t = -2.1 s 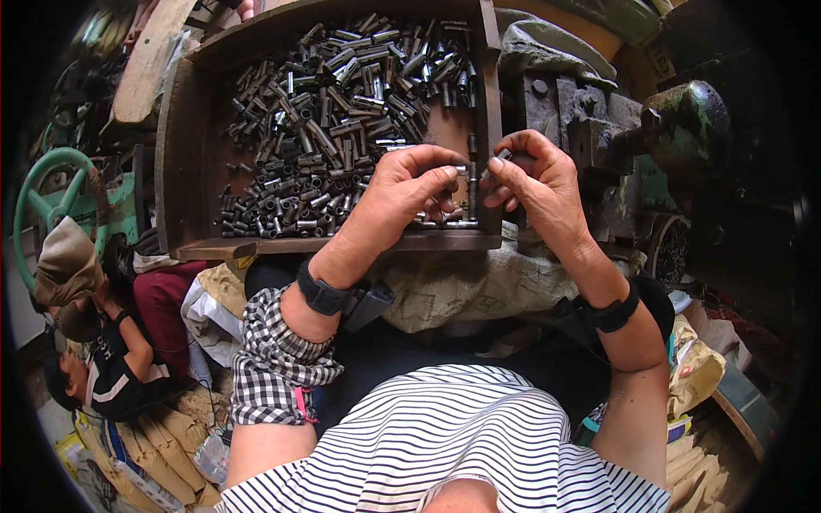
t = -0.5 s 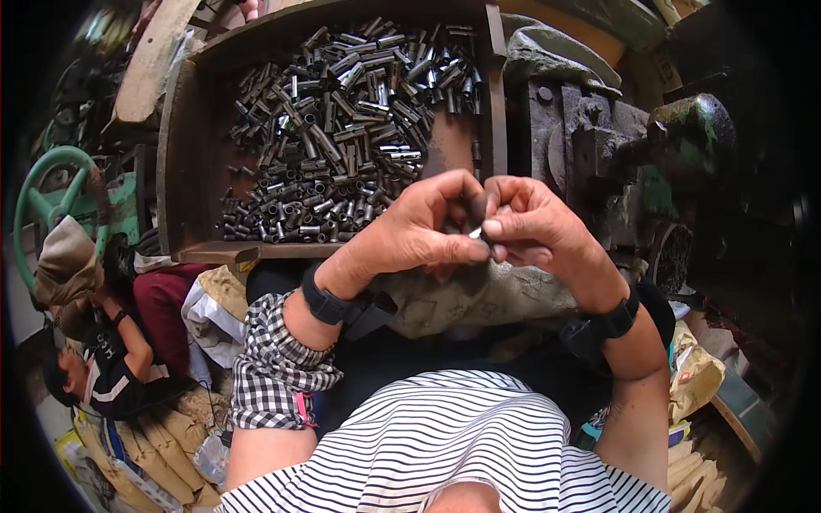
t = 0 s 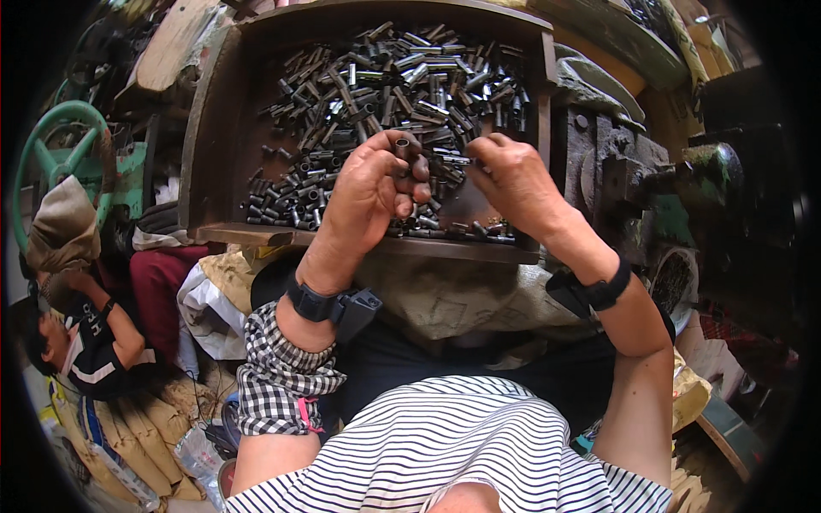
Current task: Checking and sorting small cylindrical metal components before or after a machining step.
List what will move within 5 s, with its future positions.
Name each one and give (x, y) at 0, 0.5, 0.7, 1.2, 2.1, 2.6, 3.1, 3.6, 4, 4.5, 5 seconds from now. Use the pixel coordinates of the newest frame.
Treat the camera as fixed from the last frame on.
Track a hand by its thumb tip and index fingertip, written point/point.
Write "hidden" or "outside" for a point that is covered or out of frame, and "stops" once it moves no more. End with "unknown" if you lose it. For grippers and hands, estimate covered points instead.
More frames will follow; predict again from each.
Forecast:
small steel sleeve: (402, 149) hidden hidden hidden (483, 188) (490, 173) stops
small steel sleeve: hidden (493, 169) (510, 194) (509, 200) (521, 199) (527, 199) (526, 191) stops
left hand: (404, 158)/(420, 143) (434, 196)/(431, 178) (441, 196)/(436, 182) (470, 198)/(459, 184) (504, 201)/(500, 199) (501, 187)/(505, 184) (504, 182)/(506, 176) stops
right hand: (477, 164)/(481, 153) (499, 182)/(508, 169) (512, 205)/(523, 193) (512, 213)/(523, 201) (536, 202)/(531, 198) (546, 192)/(541, 197) (547, 184)/(539, 193) (547, 184)/(538, 193) (546, 190)/(540, 190) (545, 194)/(546, 188) (540, 201)/(544, 191)

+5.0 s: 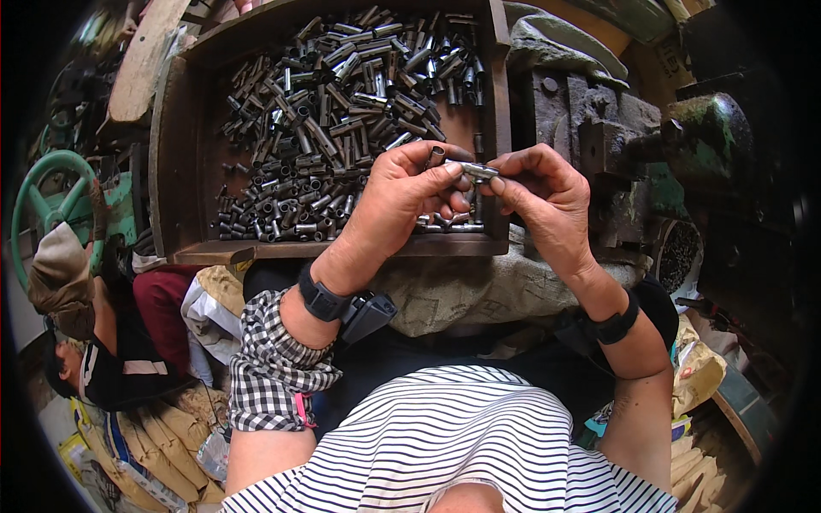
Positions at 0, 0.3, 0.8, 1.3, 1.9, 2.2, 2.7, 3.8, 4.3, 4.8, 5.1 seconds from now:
small steel sleeve: (436, 156) (438, 164) (440, 162) (438, 161) (435, 157) (437, 160) hidden (532, 123) (554, 136) (578, 135) (559, 140)
small steel sleeve: (481, 171) (486, 173) (482, 174) (482, 174) (481, 170) (481, 175) (482, 192) (560, 133) (579, 148) (594, 149) (583, 153)
left hand: (453, 165)/(464, 158) (461, 174)/(468, 160) (458, 170)/(467, 158) (458, 169)/(467, 161) (454, 162)/(461, 157) (455, 167)/(463, 162) (476, 189)/(481, 186) (549, 134)/(546, 128) (567, 146)/(564, 141) (599, 149)/(594, 143) (581, 159)/(570, 144)
right hand: (500, 181)/(504, 170) (504, 181)/(508, 169) (508, 171)/(501, 169) (509, 171)/(507, 169) (508, 170)/(509, 168) (508, 171)/(506, 170) (497, 189)/(501, 183) (771, 333)/(783, 317) unknown

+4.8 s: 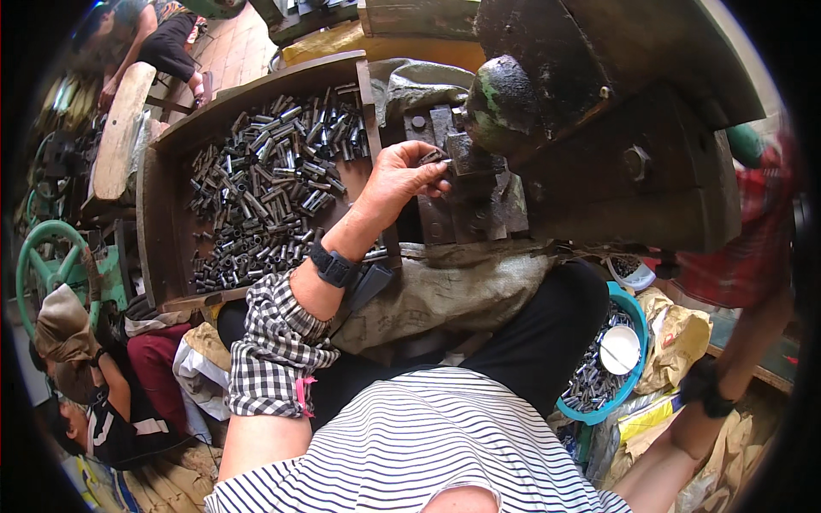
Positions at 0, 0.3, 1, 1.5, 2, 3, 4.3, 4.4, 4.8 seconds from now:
small steel sleeve: (430, 158) (419, 165) (452, 170) (447, 171) hidden hidden hidden hidden hidden
small steel sleeve: hidden hidden hidden hidden hidden (355, 213) (369, 245) (364, 247) (297, 210)
press handwheel wrapped with red plaid cloth: (738, 209) (748, 226) (779, 236) (774, 266) (678, 324) stops
left hand: (446, 162)/(446, 158) (437, 173)/(431, 165) (443, 169)/(449, 164) (438, 169)/(437, 166) (324, 239)/(321, 226) (324, 231)/(315, 228) (360, 248)/(366, 228) (358, 253)/(369, 227) (293, 216)/(303, 197)

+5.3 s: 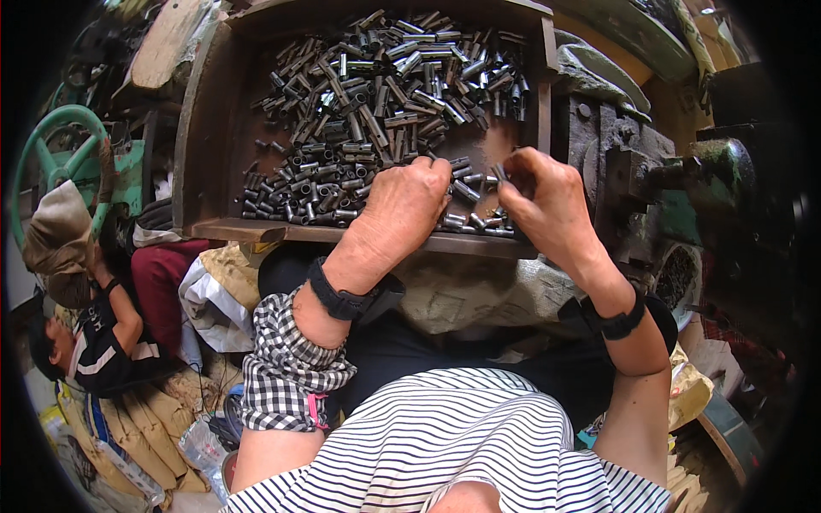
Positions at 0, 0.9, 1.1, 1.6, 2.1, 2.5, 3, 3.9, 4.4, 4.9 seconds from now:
small steel sleeve: (453, 159) (481, 170) (483, 170) (476, 165) (482, 172) (493, 209) (529, 179) (577, 137) (598, 159) (602, 158)
small steel sleeve: (499, 173) (512, 194) (511, 192) (514, 190) (515, 193) (518, 224) (497, 182) (600, 151) (614, 174) hidden
left hand: (444, 195)/(438, 179) (481, 179)/(488, 177) (482, 177)/(489, 175) (485, 176)/(491, 170) (494, 181)/(498, 176) (513, 220)/(511, 210) (480, 178)/(479, 171) (591, 146)/(585, 143) (611, 173)/(607, 164) (615, 173)/(611, 165)
right hand: (510, 184)/(517, 170) (528, 203)/(520, 198) (527, 201)/(521, 197) (532, 195)/(533, 188) (535, 198)/(537, 188) (537, 219)/(537, 205) (650, 372)/(680, 347) unknown

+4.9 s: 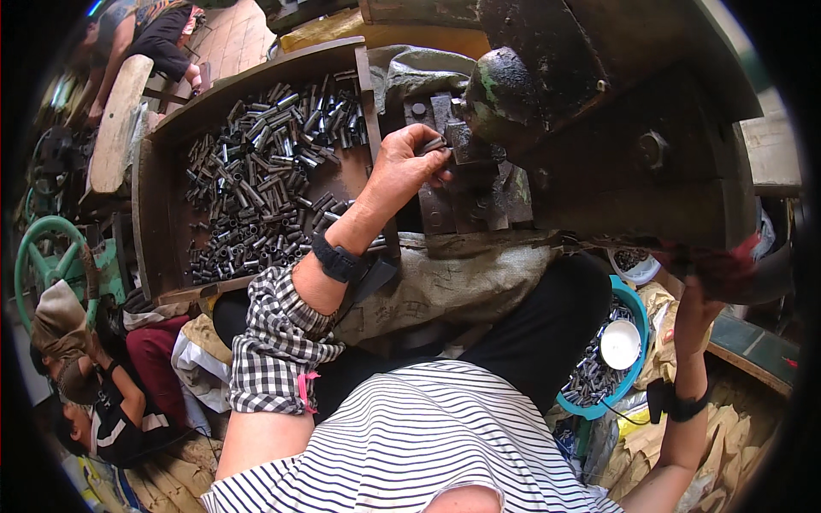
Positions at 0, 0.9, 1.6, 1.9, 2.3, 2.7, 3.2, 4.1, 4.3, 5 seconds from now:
small steel sleeve: hidden hidden hidden hidden hidden (357, 222) (365, 212) (361, 200) (362, 201) (369, 214)
press handwheel wrapped with red plaid cloth: (750, 256) (764, 239) (730, 258) (684, 278) hidden hidden hidden hidden hidden hidden
left hand: (448, 153)/(447, 147) (439, 150)/(444, 143) (351, 192)/(352, 180) (333, 227)/(335, 210) (330, 226)/(320, 216) (327, 221)/(318, 218) (341, 209)/(339, 201) (338, 201)/(348, 191) (339, 202)/(349, 192) (352, 217)/(361, 199)
right hand: (714, 271)/(750, 253) (755, 326)/(783, 307) unknown

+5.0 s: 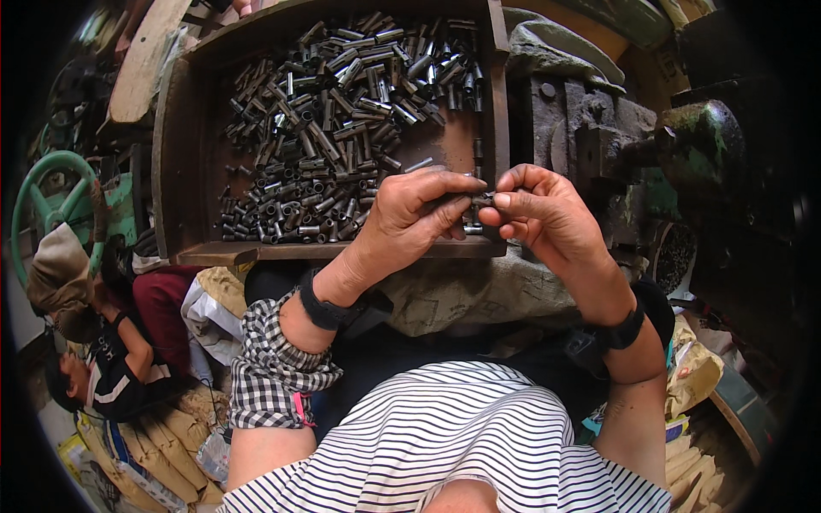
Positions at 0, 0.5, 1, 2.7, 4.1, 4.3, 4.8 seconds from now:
small steel sleeve: (484, 200) (464, 229) (373, 161) (436, 167) (453, 184) (445, 191) (421, 171)
small steel sleeve: hidden hidden hidden (470, 201) (484, 193) (482, 208) (461, 203)
left hand: (463, 199)/(476, 179) (474, 255)/(494, 207) (382, 170)/(387, 157) (447, 178)/(457, 175) (472, 201)/(476, 186) (469, 204)/(479, 193) (460, 206)/(471, 164)
right hand: (506, 190)/(507, 183) (483, 223)/(479, 202) (440, 163)/(431, 155) (486, 204)/(485, 200) (506, 180)/(502, 183) (512, 186)/(509, 189) (473, 188)/(478, 191)

